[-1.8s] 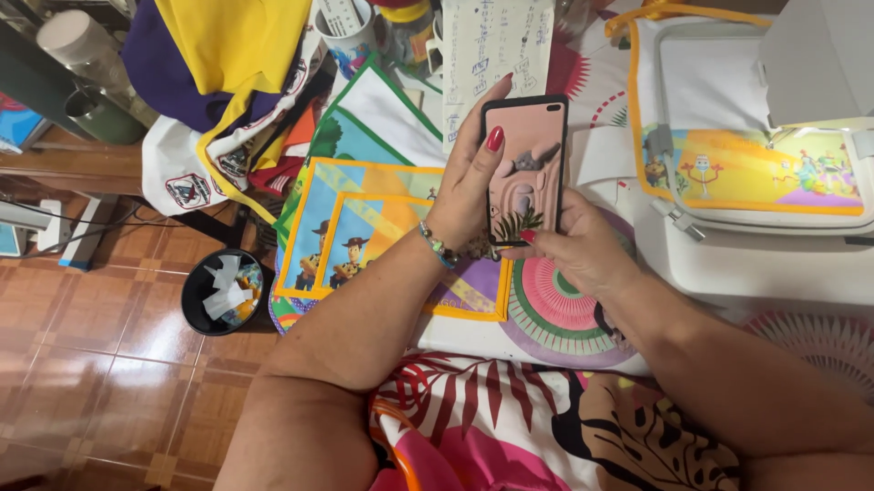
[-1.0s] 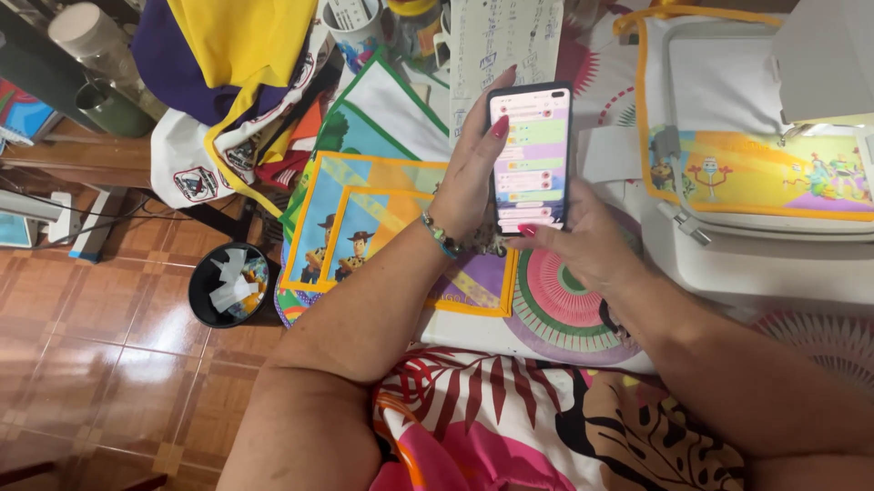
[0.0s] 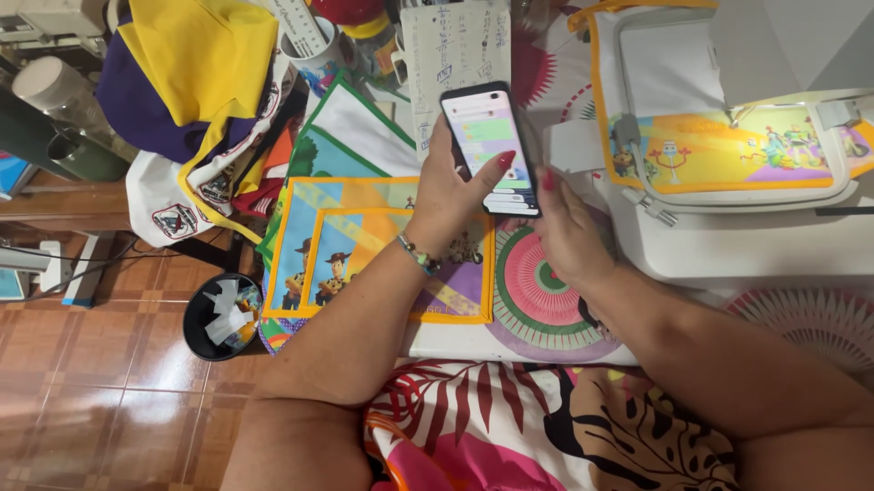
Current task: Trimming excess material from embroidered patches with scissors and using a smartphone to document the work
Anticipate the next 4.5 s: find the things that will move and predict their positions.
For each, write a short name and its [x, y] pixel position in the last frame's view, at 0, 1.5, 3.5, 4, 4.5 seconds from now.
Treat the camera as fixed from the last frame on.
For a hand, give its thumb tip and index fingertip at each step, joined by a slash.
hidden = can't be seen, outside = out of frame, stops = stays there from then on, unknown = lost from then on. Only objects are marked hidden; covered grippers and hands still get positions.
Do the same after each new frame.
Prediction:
black smartphone: [489, 149] [496, 70] [422, 63] [436, 78] [417, 59]
white card with handwritten notes: [456, 68] [430, 37] [393, 3] stops
left hand: [511, 149]/[452, 100] [404, 63]/[405, 44] [426, 121]/[424, 116] [431, 85]/[395, 62] [393, 24]/[391, 13]
right hand: [553, 172]/[516, 173] [513, 79]/[523, 66] unknown

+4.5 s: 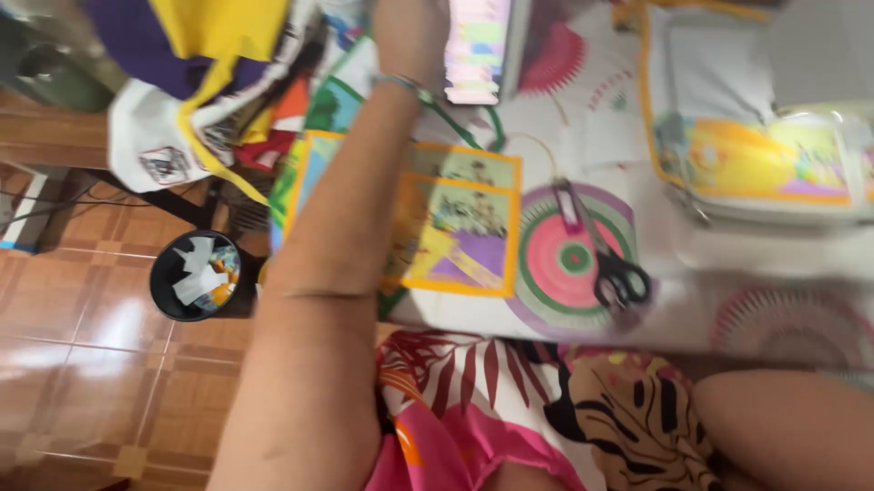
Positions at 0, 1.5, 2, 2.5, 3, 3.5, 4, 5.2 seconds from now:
black smartphone: [478, 37] [504, 64] [504, 71] [502, 69] [506, 59] [522, 44] [506, 50] [475, 42]
left hand: outside [491, 8]/outside [488, 15]/outside [488, 12]/outside [479, 1]/[517, 36] [514, 11]/[503, 53] [512, 17]/[463, 52] [444, 93]/[441, 81]
right hand: outside/[835, 49] [536, 37]/[545, 20] [534, 41]/[540, 23] [534, 45]/[539, 29] [549, 33]/[555, 18] [555, 23]/[564, 5] [541, 30]/[547, 18] [481, 98]/[507, 59]

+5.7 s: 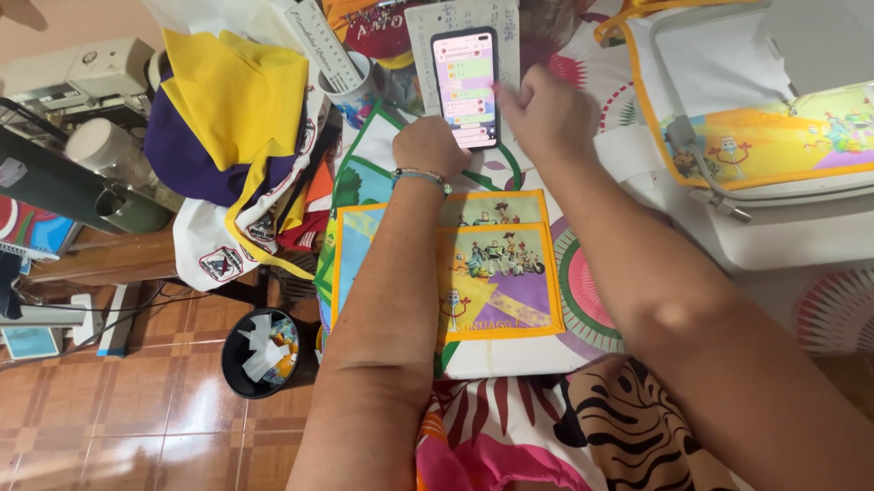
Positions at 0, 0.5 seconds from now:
right hand: [499, 83]/[531, 107] [480, 129]/[511, 144]

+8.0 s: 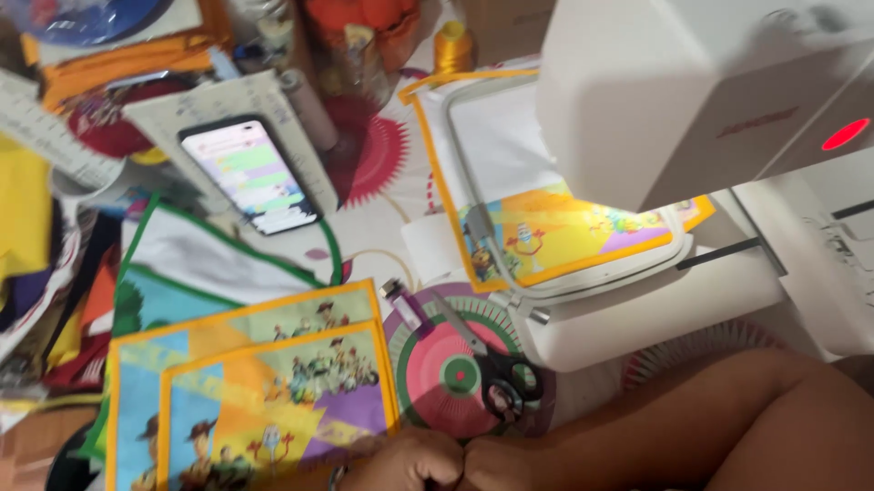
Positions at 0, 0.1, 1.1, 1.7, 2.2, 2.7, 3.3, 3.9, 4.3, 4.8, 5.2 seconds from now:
black smartphone: [250, 175] [250, 175] [250, 175] [250, 175] [270, 172] [272, 249] [298, 296] [299, 293] [306, 290] stops
right hand: outside/[486, 488] outside [472, 440]/[444, 426] [382, 340]/[359, 318] [323, 199]/[323, 177] [324, 275]/[317, 247] [340, 377]/[322, 308] [333, 387]/[312, 315] [336, 369]/[329, 300] [358, 319]/[327, 298] [361, 309]/[326, 298]

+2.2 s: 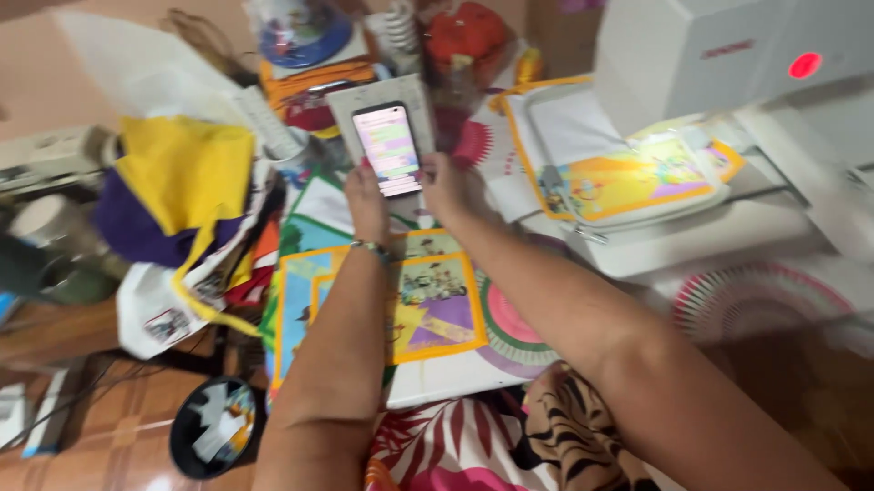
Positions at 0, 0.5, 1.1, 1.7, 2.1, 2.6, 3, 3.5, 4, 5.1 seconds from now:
black smartphone: [389, 150] [402, 173] [422, 191] stops
left hand: [365, 163]/[370, 168] [360, 151]/[385, 138] [399, 205]/[410, 177] [406, 222]/[406, 174] stops
right hand: [422, 174]/[423, 159] [430, 200]/[427, 182] [443, 251]/[433, 209] [438, 257]/[428, 209] [438, 252]/[436, 208] [457, 214]/[435, 206] [459, 207]/[435, 205] [449, 231]/[430, 213] [446, 229]/[435, 216] [442, 226]/[432, 217]

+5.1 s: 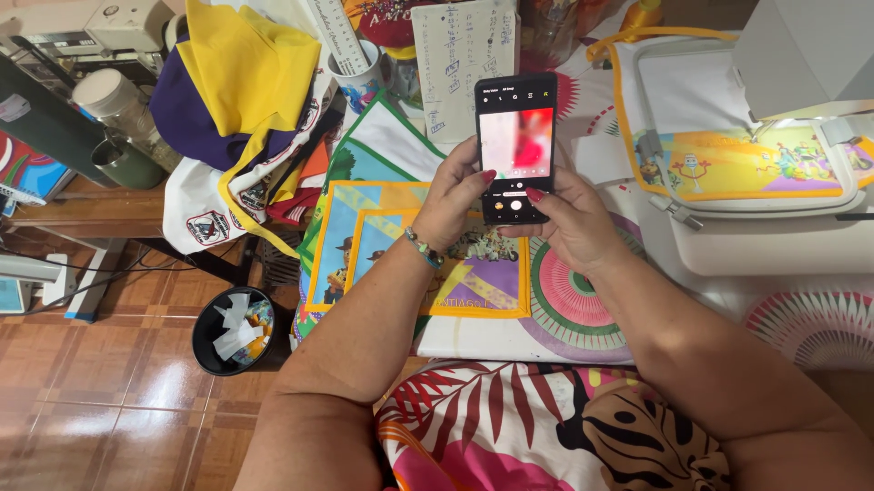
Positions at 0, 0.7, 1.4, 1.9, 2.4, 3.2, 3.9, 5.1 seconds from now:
black smartphone: [516, 150] [669, 211] [718, 257] [730, 270] [683, 277] [706, 272] [731, 249] [755, 234]
left hand: [490, 172]/[500, 126] [497, 158]/[524, 154] [526, 184]/[529, 196] [516, 193]/[517, 202] [511, 181]/[507, 197] [512, 187]/[507, 202] stops
right hand: [530, 189]/[520, 176] [624, 278]/[655, 230] [688, 317]/[714, 271] [686, 332]/[715, 284] [654, 344]/[681, 295] [673, 332]/[700, 288] [700, 314]/[725, 266] [733, 305]/[751, 242]

